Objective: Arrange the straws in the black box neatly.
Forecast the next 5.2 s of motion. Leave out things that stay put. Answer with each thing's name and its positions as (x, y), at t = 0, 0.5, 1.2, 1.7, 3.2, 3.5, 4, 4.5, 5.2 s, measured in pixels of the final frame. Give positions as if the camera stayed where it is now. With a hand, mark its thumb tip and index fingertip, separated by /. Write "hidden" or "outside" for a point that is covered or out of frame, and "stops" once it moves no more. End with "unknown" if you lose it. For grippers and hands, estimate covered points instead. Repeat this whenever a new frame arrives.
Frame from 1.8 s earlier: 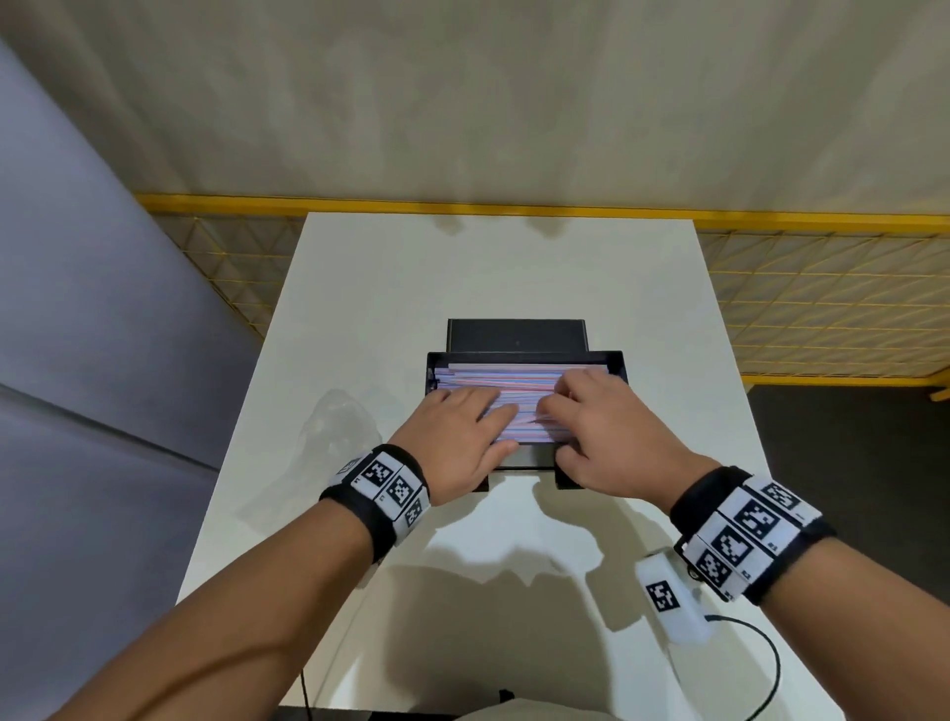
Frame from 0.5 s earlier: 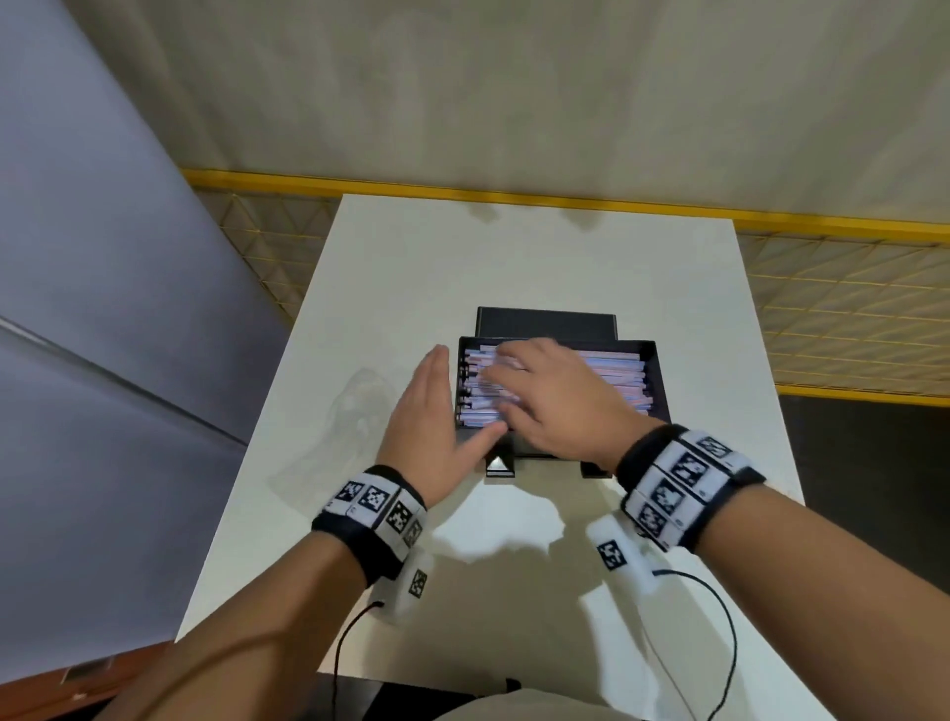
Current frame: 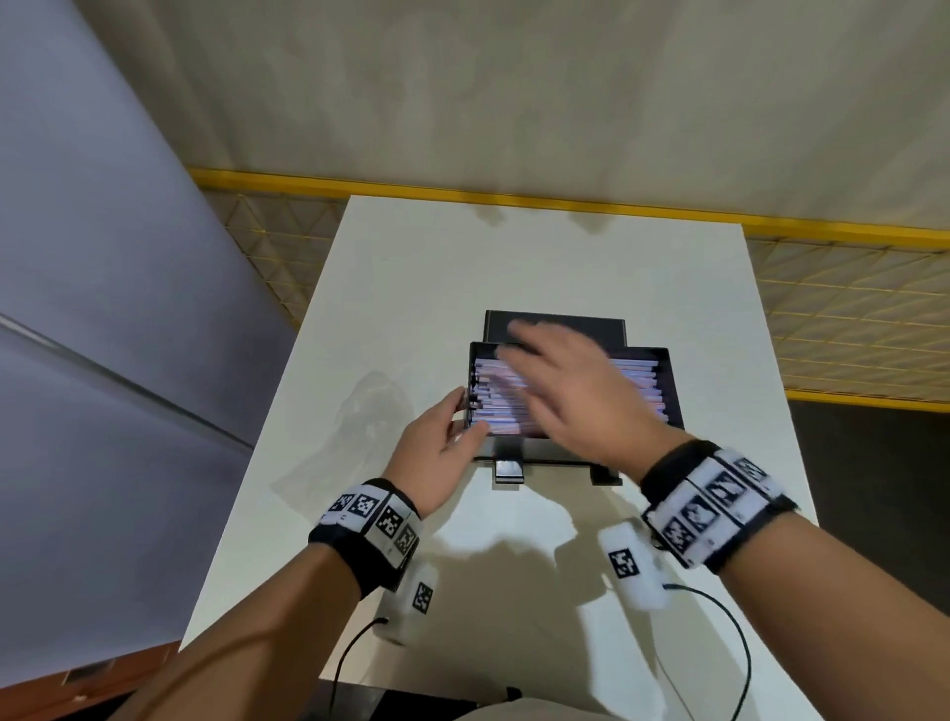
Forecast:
bunch of pink and blue straws: (566, 395) (559, 395) (559, 400) (560, 386) (563, 397) (572, 408) (573, 421) (574, 395) (571, 389)
left hand: (483, 421)/(491, 395) (477, 421)/(482, 387) (467, 418)/(494, 380) (497, 414)/(504, 365) (500, 417)/(507, 378) (504, 428)/(517, 389) (480, 424)/(511, 389) (476, 401)/(507, 366) (473, 394)/(498, 362)
right hand: (526, 387)/(508, 358) (597, 402)/(581, 390) (645, 357)/(650, 325) (664, 435)/(634, 397) (681, 417)/(656, 416) (680, 429)/(652, 415) (674, 416)/(645, 426) (673, 385)/(652, 424) (669, 378)/(645, 417)

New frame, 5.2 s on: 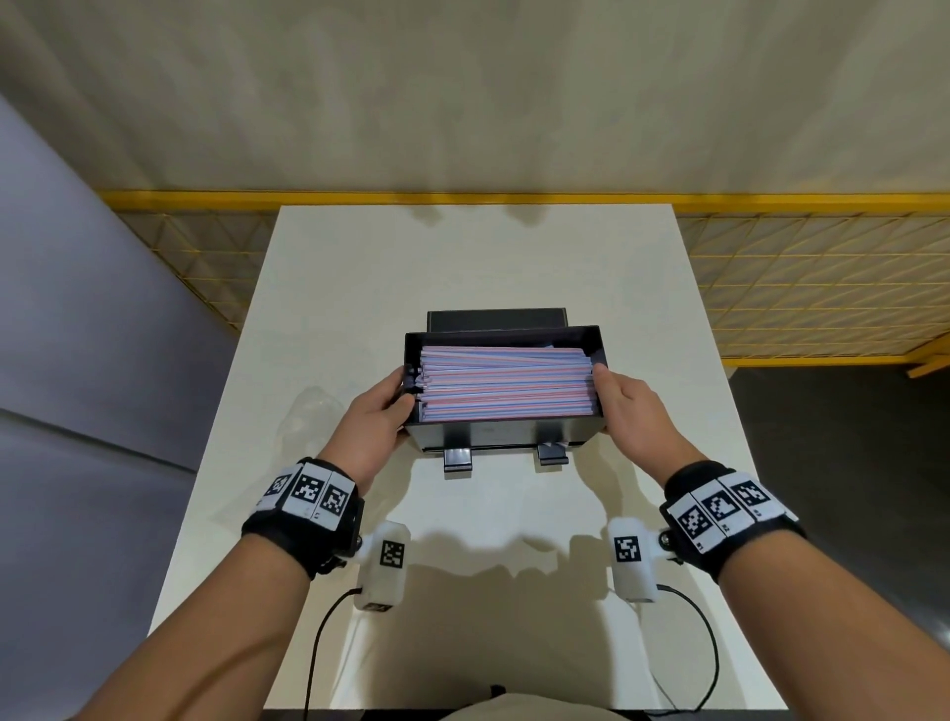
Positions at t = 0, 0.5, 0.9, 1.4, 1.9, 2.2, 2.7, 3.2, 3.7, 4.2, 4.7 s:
bunch of pink and blue straws: (506, 384) (502, 379) (501, 383) (497, 383) (496, 384) (504, 386) (502, 382) (500, 384) (503, 364) (499, 376) (505, 385)
single pink straw: hidden hidden hidden (508, 354) (511, 351) (548, 325) (536, 363) hidden hidden hidden hidden
left hand: (409, 399)/(430, 365) (507, 422)/(512, 374) (524, 428)/(506, 361) (526, 429)/(507, 365) (526, 426)/(505, 364) (527, 426)/(502, 363) (465, 385)/(426, 349) (407, 394)/(419, 410) (393, 372)/(385, 407) (395, 386)/(398, 409) (407, 393)/(404, 427)
right hand: (600, 363)/(582, 403) (549, 370)/(547, 370) (564, 358)/(559, 368) (538, 344)/(541, 351) (544, 341)/(547, 344) (617, 290)/(616, 274) (618, 345)/(613, 343) (598, 390)/(593, 387) (613, 370)/(610, 391) (620, 383)/(621, 406) (629, 386)/(631, 408)

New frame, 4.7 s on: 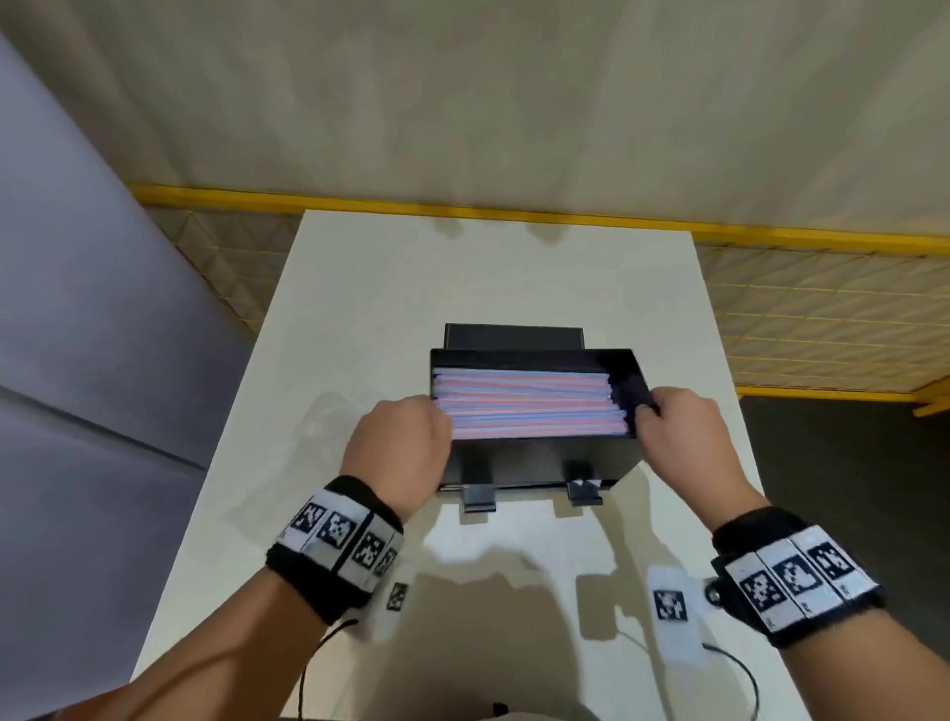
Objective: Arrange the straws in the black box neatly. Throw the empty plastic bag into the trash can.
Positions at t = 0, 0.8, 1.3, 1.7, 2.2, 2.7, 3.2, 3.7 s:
clear plastic bag: (304, 464) (304, 464) (304, 464) (304, 464) (304, 464) (304, 464) (304, 464) (341, 554)
left hand: (430, 406)/(425, 440) (416, 417)/(412, 442) (554, 475)/(532, 405) (525, 469)/(502, 395) (467, 434)/(429, 377) (455, 414)/(454, 374) (445, 409)/(423, 370) (353, 540)/(317, 507)
right hand: (649, 413)/(651, 435) (635, 410)/(636, 430) (628, 415)/(629, 430) (567, 415)/(566, 398) (606, 417)/(628, 373) (630, 424)/(629, 444) (619, 401)/(630, 432) (573, 433)/(581, 437)

